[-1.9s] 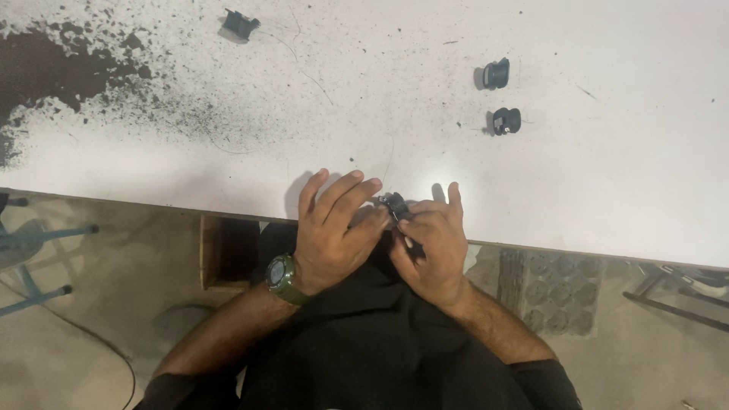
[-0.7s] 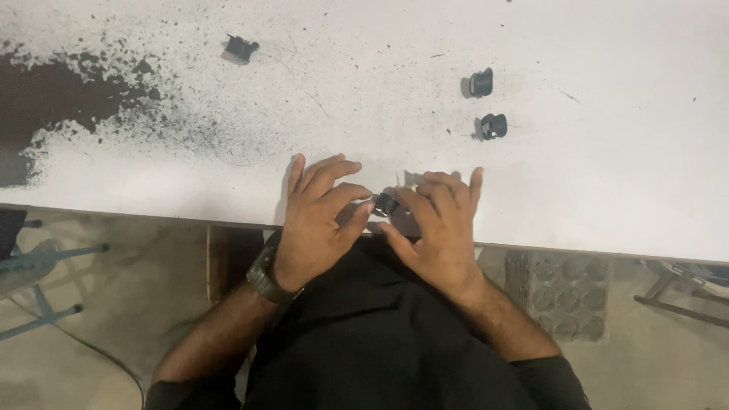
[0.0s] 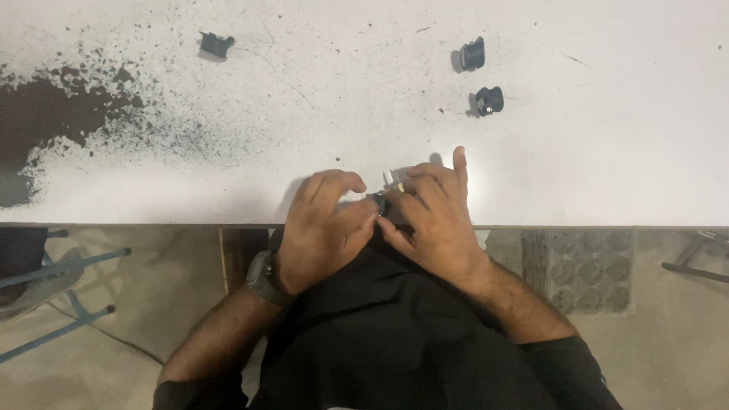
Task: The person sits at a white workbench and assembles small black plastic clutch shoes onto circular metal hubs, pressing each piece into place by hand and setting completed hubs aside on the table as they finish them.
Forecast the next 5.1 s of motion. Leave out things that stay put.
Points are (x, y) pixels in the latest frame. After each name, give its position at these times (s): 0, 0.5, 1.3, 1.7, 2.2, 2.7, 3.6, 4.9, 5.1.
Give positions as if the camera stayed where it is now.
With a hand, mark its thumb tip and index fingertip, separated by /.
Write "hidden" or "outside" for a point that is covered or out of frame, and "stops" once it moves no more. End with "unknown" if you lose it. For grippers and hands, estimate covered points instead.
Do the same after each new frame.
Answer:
small black plastic shoe piece: (379, 204) (361, 196) (401, 86) stops
small black plastic shoe piece: (215, 46) (215, 46) (215, 46) (264, 127) (344, 218) (352, 203) (352, 201) (347, 196) (341, 197)
small blade with taped handle: (399, 184) (379, 193) (423, 175) (379, 188) (312, 181) (306, 186) (300, 240) (286, 240) (286, 250)
left hand: (369, 216)/(369, 207) (331, 208)/(322, 205) (183, 122)/(141, 109) (197, 142)/(203, 114) (267, 237)/(274, 201) (262, 229)/(257, 215) (268, 225)/(263, 218) (253, 217)/(254, 214) (237, 226)/(233, 221)
right hand: (383, 223)/(389, 197) (368, 210)/(365, 204) (415, 179)/(435, 172) (376, 209)/(370, 205) (298, 228)/(295, 190) (281, 219)/(296, 196) (294, 231)/(285, 225) (284, 222)/(267, 222) (279, 235)/(265, 229)

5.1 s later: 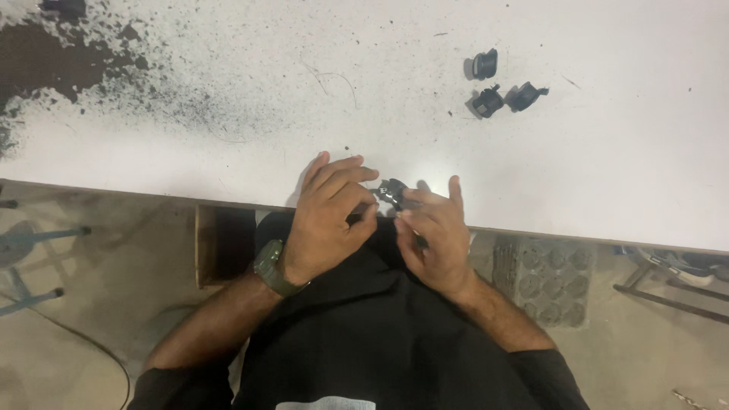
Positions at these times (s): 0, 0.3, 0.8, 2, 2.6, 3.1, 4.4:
small black plastic shoe piece: (392, 192) (391, 188) (388, 195) (396, 188) (416, 157) (418, 150) (529, 60)
small black plastic shoe piece: (66, 7) (66, 7) (66, 7) hidden hidden hidden outside
small blade with taped handle: (415, 232) (424, 171) (427, 177) (397, 220) hidden hidden (518, 144)
left hand: (370, 206)/(370, 202) (374, 196)/(376, 178) (379, 200)/(380, 194) (368, 200)/(355, 195) (375, 193)/(371, 185) (386, 176)/(379, 171) outside
right hand: (401, 219)/(404, 212) (397, 210)/(411, 177) (402, 210)/(416, 188) (389, 214)/(387, 204) (414, 189)/(407, 174) (420, 181)/(416, 163) (514, 157)/(531, 140)

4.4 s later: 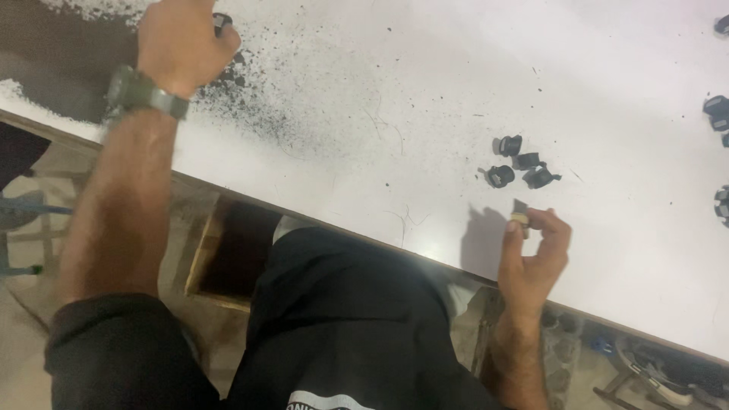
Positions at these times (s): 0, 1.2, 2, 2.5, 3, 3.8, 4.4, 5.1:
small black plastic shoe piece: (221, 24) (274, 87) (442, 210) (444, 220) (443, 219) (446, 215) (441, 213) (449, 216)
small blade with taped handle: (519, 215) (479, 221) (467, 205) (464, 215) (451, 255) (450, 249) (444, 251) (466, 207)
left hand: (239, 31)/(218, 13) (255, 94)/(234, 58) (442, 229)/(440, 201) (426, 230)/(434, 219) (428, 229)/(430, 221) (429, 223)/(431, 217) (423, 225)/(427, 217) (433, 220)/(435, 212)
right hand: (515, 225)/(529, 215) (475, 237)/(475, 231) (437, 243)/(456, 210) (434, 238)/(455, 221) (441, 247)/(454, 239) (441, 241)/(451, 232) (437, 236)/(441, 231) (440, 233)/(454, 207)

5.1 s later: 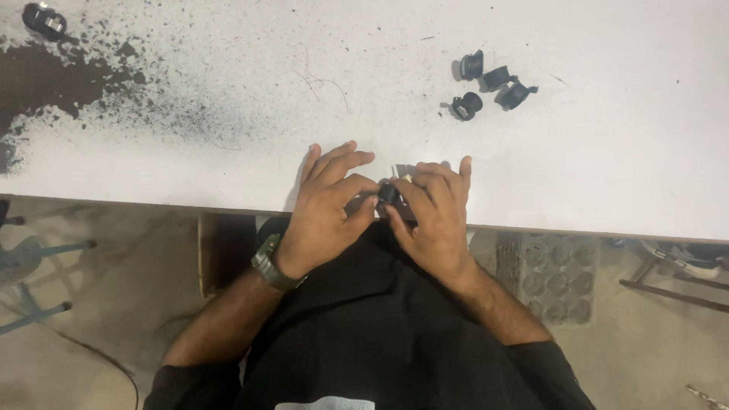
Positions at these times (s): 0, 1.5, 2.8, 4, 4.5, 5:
small black plastic shoe piece: (387, 194) (397, 200) (399, 203) (397, 202) (400, 200) (404, 204)
small blade with taped handle: (407, 177) (416, 184) (430, 232) (418, 233) (416, 234) (426, 229)
left hand: (373, 201)/(373, 191) (374, 200)/(373, 199) (379, 212)/(380, 199) (384, 213)/(379, 209) (385, 211)/(382, 205) (388, 214)/(385, 207)
right hand: (387, 210)/(392, 182) (390, 213)/(406, 194) (411, 226)/(417, 214) (405, 230)/(408, 220) (406, 230)/(411, 221) (415, 230)/(418, 218)

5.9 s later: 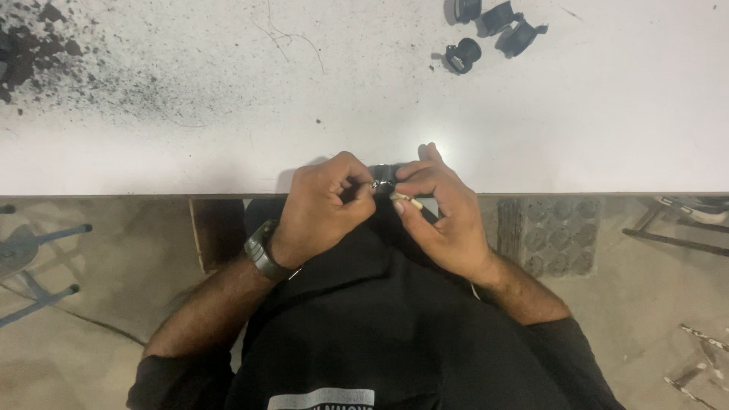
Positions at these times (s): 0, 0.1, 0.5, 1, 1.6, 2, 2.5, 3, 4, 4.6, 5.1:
small black plastic shoe piece: (384, 178) (385, 178) (388, 177) (389, 178) (390, 178) (389, 176) (391, 174) (393, 174) (395, 165) (399, 160) (416, 160)
left hand: (370, 189)/(367, 185) (368, 189)/(365, 185) (370, 188)/(368, 185) (373, 188)/(367, 187) (375, 188)/(370, 187) (377, 187)/(371, 188) (374, 187)/(371, 185) (379, 184)/(372, 183) (380, 176)/(376, 175) (384, 171)/(379, 168) (399, 168)/(393, 167)
right hand: (401, 203)/(405, 191) (403, 202)/(407, 188) (401, 202)/(404, 194) (407, 202)/(412, 189) (407, 202)/(409, 192) (408, 199)/(411, 189) (406, 199)/(408, 192) (412, 197)/(413, 186) (411, 194)/(418, 191) (409, 186)/(416, 183) (425, 177)/(428, 170)

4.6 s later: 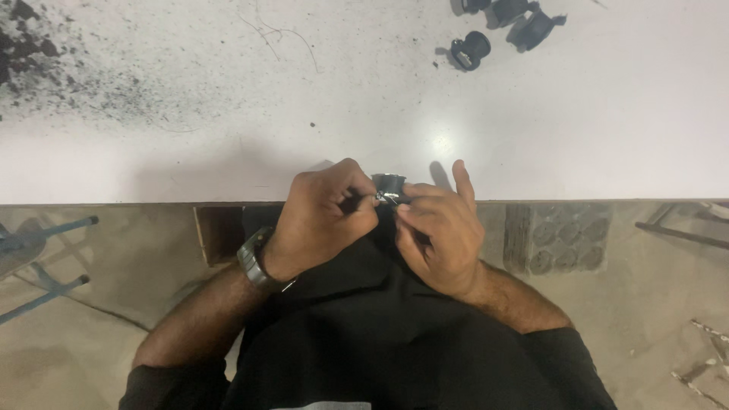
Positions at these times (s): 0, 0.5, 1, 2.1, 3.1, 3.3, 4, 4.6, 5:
small black plastic shoe piece: (388, 188) (410, 183) (585, 6) stops
circular metal hub with black pieces: outside outside outside (365, 221) (357, 211) (359, 209) (363, 207) (358, 218) (363, 217)
small blade with taped handle: hidden hidden (478, 155) (391, 190) (400, 235) (401, 233) (409, 234) (415, 239) (415, 224)
left hand: (371, 200)/(364, 199) (387, 198)/(381, 196) outside (369, 243)/(372, 211) (358, 220)/(360, 208) (357, 218)/(358, 206) (366, 205)/(360, 201) (362, 210)/(355, 187) (349, 205)/(346, 187)
right hand: (400, 215)/(406, 216) (418, 206)/(419, 202) (480, 164)/(493, 156) (396, 203)/(403, 192) (386, 221)/(391, 218) (386, 219)/(392, 216) (394, 224)/(401, 218) (398, 223)/(406, 219) (402, 213)/(408, 207)

